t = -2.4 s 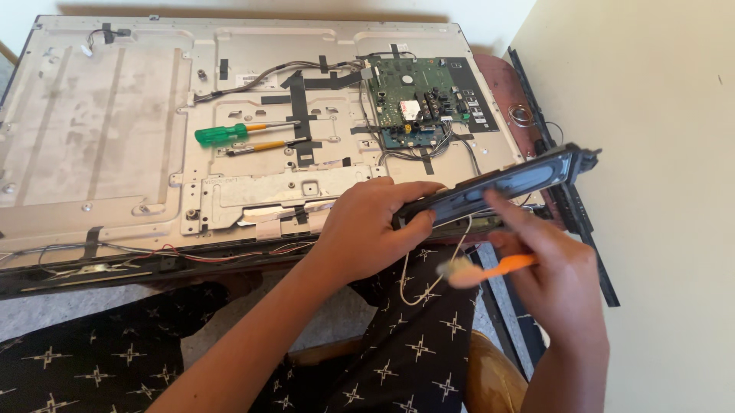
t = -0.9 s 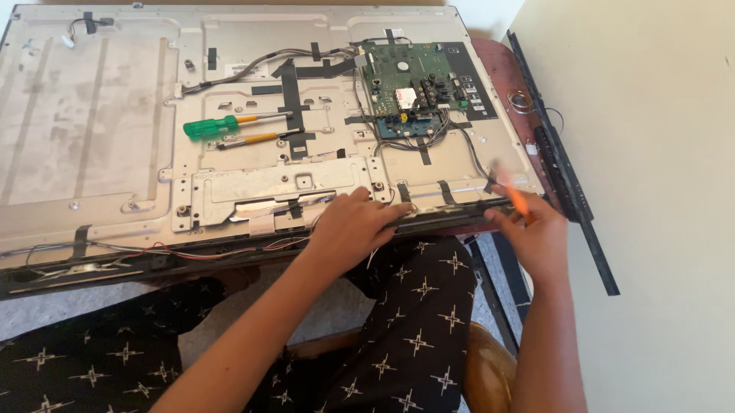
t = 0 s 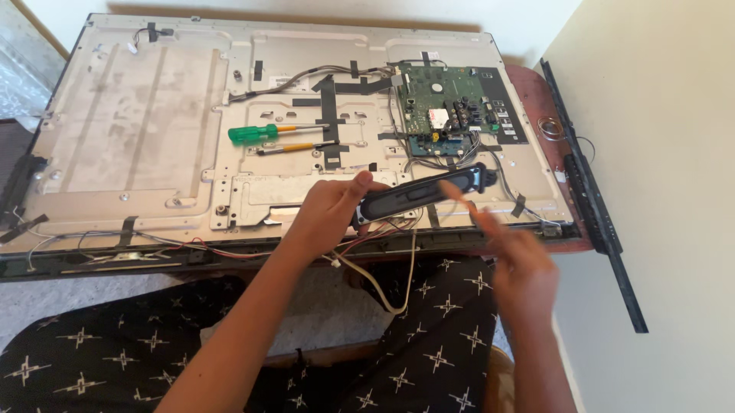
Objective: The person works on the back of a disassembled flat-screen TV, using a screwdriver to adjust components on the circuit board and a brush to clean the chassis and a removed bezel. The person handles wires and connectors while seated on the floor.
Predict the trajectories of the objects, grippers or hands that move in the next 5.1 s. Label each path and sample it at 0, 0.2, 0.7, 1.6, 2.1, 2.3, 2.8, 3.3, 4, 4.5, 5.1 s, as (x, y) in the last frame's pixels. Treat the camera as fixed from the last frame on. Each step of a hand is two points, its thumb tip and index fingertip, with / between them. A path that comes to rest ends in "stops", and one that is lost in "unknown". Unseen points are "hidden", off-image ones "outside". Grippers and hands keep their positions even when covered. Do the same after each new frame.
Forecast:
black oblong TV speaker with wires: (423, 194) (423, 200) (420, 203) (424, 207) (425, 204) (422, 204) (440, 196) (451, 204) (426, 185) (412, 202) (397, 213)
orange toothbrush: (482, 218) (473, 222) (469, 226) (504, 221) (514, 221) (525, 218) (509, 226) (483, 235) (544, 217) (526, 219) (462, 229)
left hand: (366, 172)/(384, 194) (374, 176)/(386, 196) (370, 185)/(380, 201) (368, 189)/(387, 207) (360, 183)/(387, 206) (358, 184)/(384, 206) (402, 229)/(404, 187) (411, 245)/(406, 190) (360, 181)/(362, 222) (354, 188)/(356, 231) (345, 198)/(347, 236)
right hand: (504, 250)/(484, 213) (495, 242)/(466, 213) (492, 241)/(463, 220) (519, 241)/(500, 212) (528, 240)/(510, 212) (542, 243)/(525, 208) (521, 243)/(505, 218) (492, 241)/(483, 237) (555, 226)/(550, 227) (538, 233)/(524, 226) (477, 241)/(465, 228)

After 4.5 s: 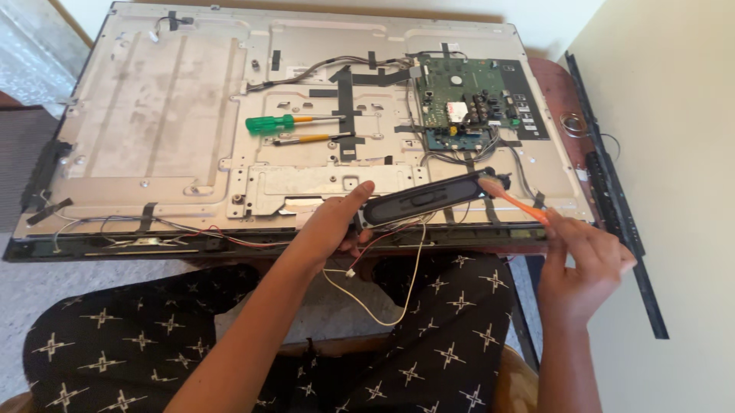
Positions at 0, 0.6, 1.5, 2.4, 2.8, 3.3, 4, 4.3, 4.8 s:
black oblong TV speaker with wires: (426, 198) (411, 209) (391, 200) (372, 182) (371, 183) (370, 186) (373, 183) (371, 184) (357, 186)
orange toothbrush: (543, 217) (478, 227) (450, 214) (439, 181) (408, 193) (390, 194) (489, 182) (478, 186) (487, 191)
left hand: (368, 184)/(369, 227) (358, 193)/(360, 231) (351, 175)/(338, 221) (347, 201)/(339, 170) stops
right hand: (555, 231)/(542, 224) (492, 238)/(480, 225) (453, 217)/(451, 203) (445, 185)/(442, 177) (422, 198)/(406, 188) (412, 203)/(396, 193) (491, 189)/(489, 178) (467, 175)/(468, 162) (316, 144)/(310, 137)

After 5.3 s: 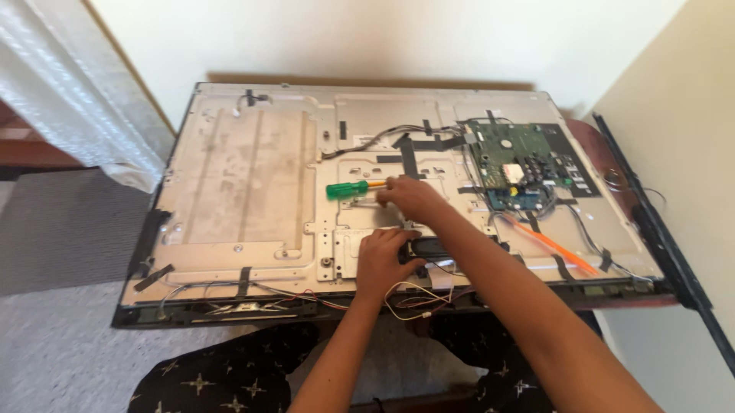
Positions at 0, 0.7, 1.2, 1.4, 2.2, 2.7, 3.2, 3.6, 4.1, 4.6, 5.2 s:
black oblong TV speaker with wires: (436, 247) (452, 247) (456, 248) (456, 245) (454, 246) (455, 248) (457, 244) (463, 248) stops
thin yellow-sleeved screwdriver: (384, 203) (503, 217) (465, 227) (451, 231) (445, 236) (434, 243) (436, 236) (437, 235) (438, 244) (427, 236) (432, 233)
left hand: (424, 264)/(416, 234) (432, 266)/(419, 235) (427, 263)/(420, 237) (428, 268)/(420, 239) (426, 264)/(418, 238) (424, 263)/(418, 238) (426, 266)/(416, 239) (434, 248)/(440, 220) (444, 248)/(454, 232) (435, 237)/(434, 222) (435, 233)/(438, 216)
right hand: (398, 198)/(383, 202) (501, 218)/(499, 207) (457, 229)/(444, 233) (442, 234)/(434, 236) (438, 238)/(431, 239) (426, 254)/(425, 241) (430, 245)/(424, 234) (429, 248)/(424, 240) (425, 264)/(427, 249) (417, 256)/(420, 243) (425, 249)/(422, 237)

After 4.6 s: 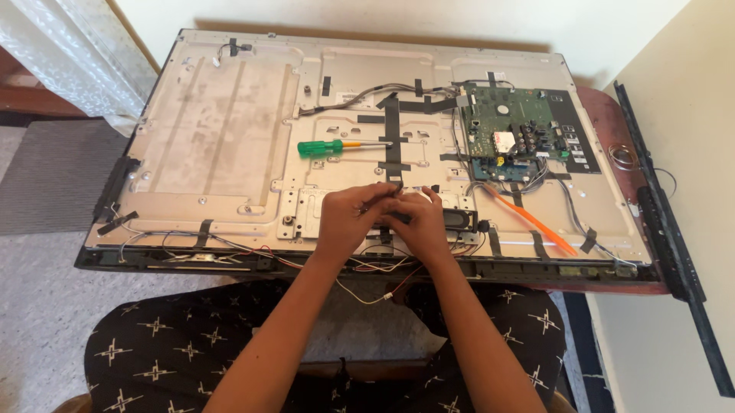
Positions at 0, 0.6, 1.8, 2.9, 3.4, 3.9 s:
black oblong TV speaker with wires: (427, 218) (426, 220) (417, 214) (421, 214) (422, 217) (433, 242)
left hand: (391, 201)/(391, 185) (391, 196)/(396, 179) (377, 230)/(374, 200) (379, 231)/(376, 201) (378, 231)/(372, 205) (376, 217)/(368, 180)

